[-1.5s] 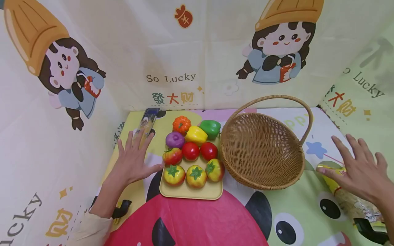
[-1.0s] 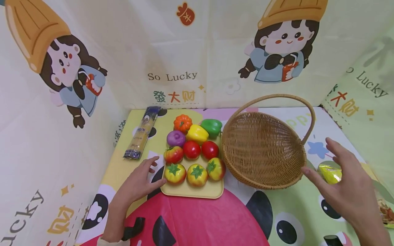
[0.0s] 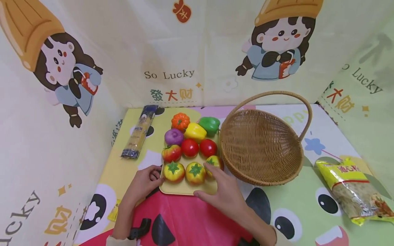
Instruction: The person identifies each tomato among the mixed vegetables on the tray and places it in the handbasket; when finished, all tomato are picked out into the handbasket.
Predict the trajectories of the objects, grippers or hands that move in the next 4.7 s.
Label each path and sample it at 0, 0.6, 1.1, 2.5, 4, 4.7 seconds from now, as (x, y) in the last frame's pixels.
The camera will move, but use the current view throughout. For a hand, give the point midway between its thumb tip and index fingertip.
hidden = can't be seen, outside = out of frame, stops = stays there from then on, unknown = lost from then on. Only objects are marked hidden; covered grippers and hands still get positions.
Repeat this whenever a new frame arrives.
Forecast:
yellow-red tomato with green stem: (195, 173) (195, 173) (195, 173) (193, 174) (233, 159) (245, 133)
right hand: (199, 181) (194, 176) (193, 172) (190, 175) (231, 162) (245, 134)

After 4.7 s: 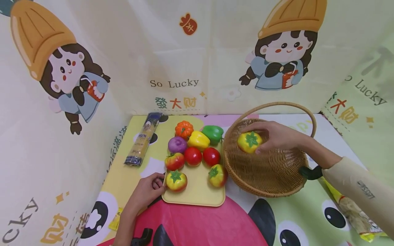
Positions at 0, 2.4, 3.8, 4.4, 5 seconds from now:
yellow-red tomato with green stem: (249, 141) (248, 152) stops
right hand: (249, 143) (247, 153) (259, 142) (242, 163) (193, 194)

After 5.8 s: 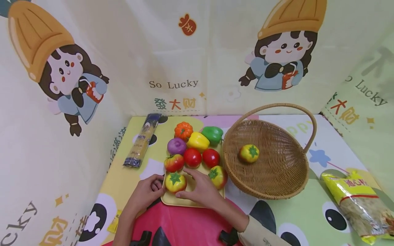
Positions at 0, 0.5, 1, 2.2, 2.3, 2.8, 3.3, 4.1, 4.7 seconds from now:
yellow-red tomato with green stem: (175, 182) (175, 182) (175, 182) (175, 183) (175, 183) (181, 184) (201, 184) (239, 181) (254, 159)
right hand: (177, 184) (175, 183) (174, 184) (173, 184) (173, 185) (179, 187) (201, 186) (241, 181) (258, 159)

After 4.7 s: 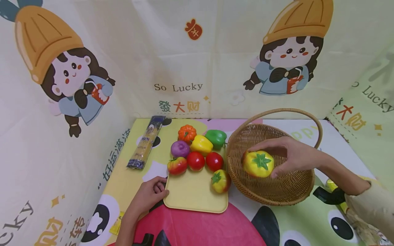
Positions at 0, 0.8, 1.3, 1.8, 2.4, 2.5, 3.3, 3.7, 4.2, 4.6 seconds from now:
yellow-red tomato with green stem: (259, 163) (253, 163) (249, 165) (247, 166) (246, 170) (246, 170) (246, 169) (246, 169) (249, 173) (249, 173)
right hand: (262, 164) (255, 163) (251, 166) (249, 167) stops

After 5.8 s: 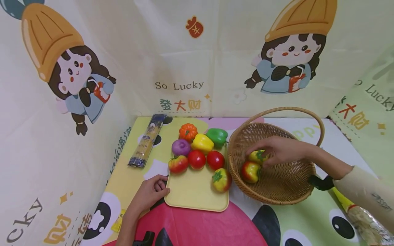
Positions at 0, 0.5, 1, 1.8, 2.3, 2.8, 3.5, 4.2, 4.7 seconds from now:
right hand: (256, 161) (253, 159) (232, 175) (185, 181) (178, 163) (175, 163) (174, 164) stops

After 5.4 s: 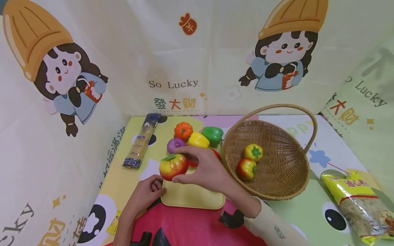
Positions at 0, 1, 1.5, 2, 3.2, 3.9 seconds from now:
red-yellow tomato with green stem: (174, 167) (220, 169) (247, 157) (247, 147) (240, 147) (238, 149)
right hand: (171, 167) (222, 168) (252, 155) (250, 146) (240, 147) (239, 149)

